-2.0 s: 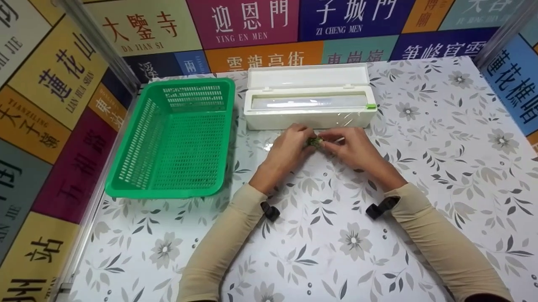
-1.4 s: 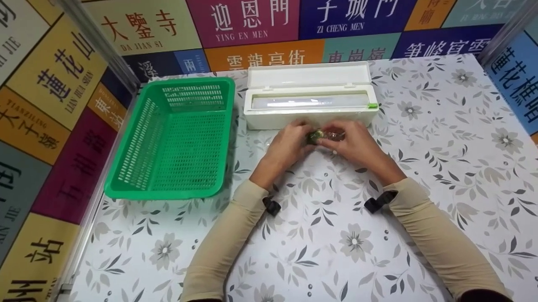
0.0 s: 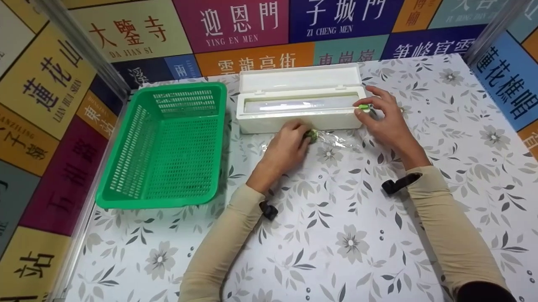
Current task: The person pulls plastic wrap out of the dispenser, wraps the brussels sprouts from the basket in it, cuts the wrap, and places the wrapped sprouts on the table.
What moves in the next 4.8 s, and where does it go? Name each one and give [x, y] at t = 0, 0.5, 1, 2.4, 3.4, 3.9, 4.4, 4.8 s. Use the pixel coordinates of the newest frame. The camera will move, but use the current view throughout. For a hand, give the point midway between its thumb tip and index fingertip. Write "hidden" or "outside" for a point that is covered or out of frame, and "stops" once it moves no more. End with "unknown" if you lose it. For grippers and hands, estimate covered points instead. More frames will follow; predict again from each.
sheet of clear plastic wrap: [324, 138] [324, 139] [323, 139] [292, 143] stops
green slide cutter: [364, 107] [364, 107] [364, 107] [365, 108] hidden hidden [352, 107] hidden
left hand: [315, 129] [317, 129] [316, 130] [374, 108] [369, 107] [368, 106] [362, 105] [358, 104]

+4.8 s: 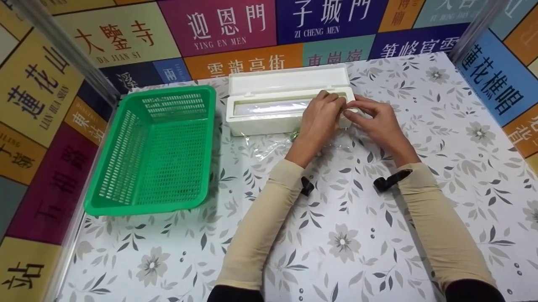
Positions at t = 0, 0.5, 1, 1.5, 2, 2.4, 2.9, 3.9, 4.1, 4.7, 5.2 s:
left hand: [346, 104] [341, 105] [329, 106] [307, 107] [298, 108] [296, 109] [284, 109] [271, 111] [268, 111] stops

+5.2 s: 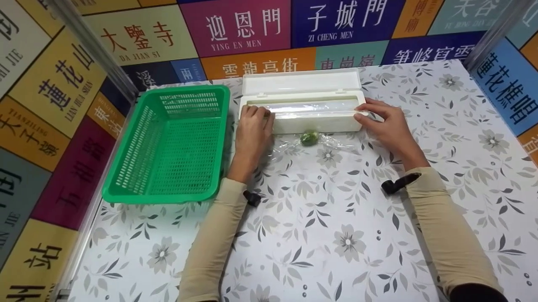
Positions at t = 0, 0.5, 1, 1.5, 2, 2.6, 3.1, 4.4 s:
left hand: [277, 111] [274, 110] [271, 111] [260, 110] [257, 108] [253, 109] [255, 113] [262, 119]

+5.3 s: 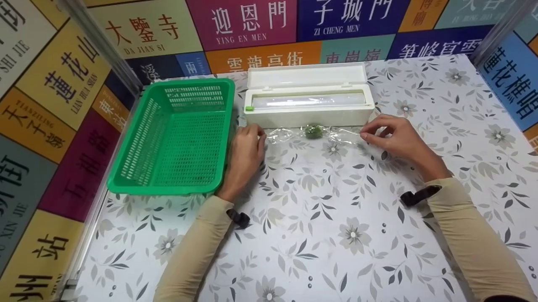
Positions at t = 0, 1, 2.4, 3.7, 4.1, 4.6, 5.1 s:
brussels sprout: [314, 132] [314, 132] [312, 136] [303, 168] stops
sheet of clear plastic wrap: [312, 134] [312, 134] [312, 136] [304, 173] [303, 162] [303, 155] [300, 155]
left hand: [268, 131] [268, 129] [314, 133] [307, 167] [309, 164] [310, 165] [309, 170]
right hand: [367, 131] [370, 131] [324, 136] [315, 169] stops

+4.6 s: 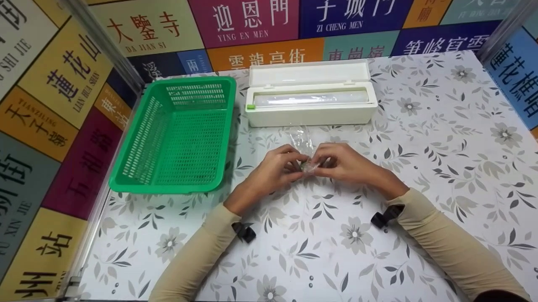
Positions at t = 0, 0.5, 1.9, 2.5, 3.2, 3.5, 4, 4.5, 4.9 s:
left hand: [312, 164] [311, 169] [306, 156] [308, 155] [306, 150] [305, 148] [307, 149] [314, 157] [313, 153]
right hand: [316, 168] [318, 170] [316, 161] [315, 157] [315, 159] [314, 156] [312, 152] stops

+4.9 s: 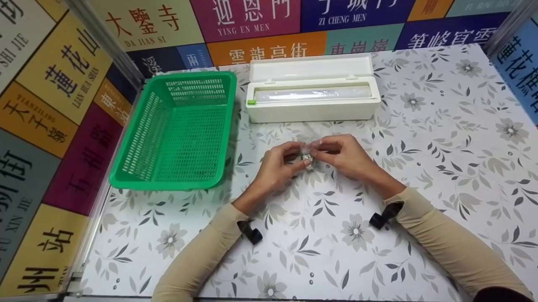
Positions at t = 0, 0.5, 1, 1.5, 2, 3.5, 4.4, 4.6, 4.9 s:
brussels sprout: [307, 159] [307, 158] [307, 160] [306, 159] [309, 151] [311, 156] [311, 146] stops
sheet of clear plastic wrap: [308, 153] [308, 155] [307, 156] [306, 156] [312, 149] [311, 158] [311, 146] stops
left hand: [314, 150] [311, 151] [310, 150] [312, 151] [316, 148] [318, 149] [316, 140] stops

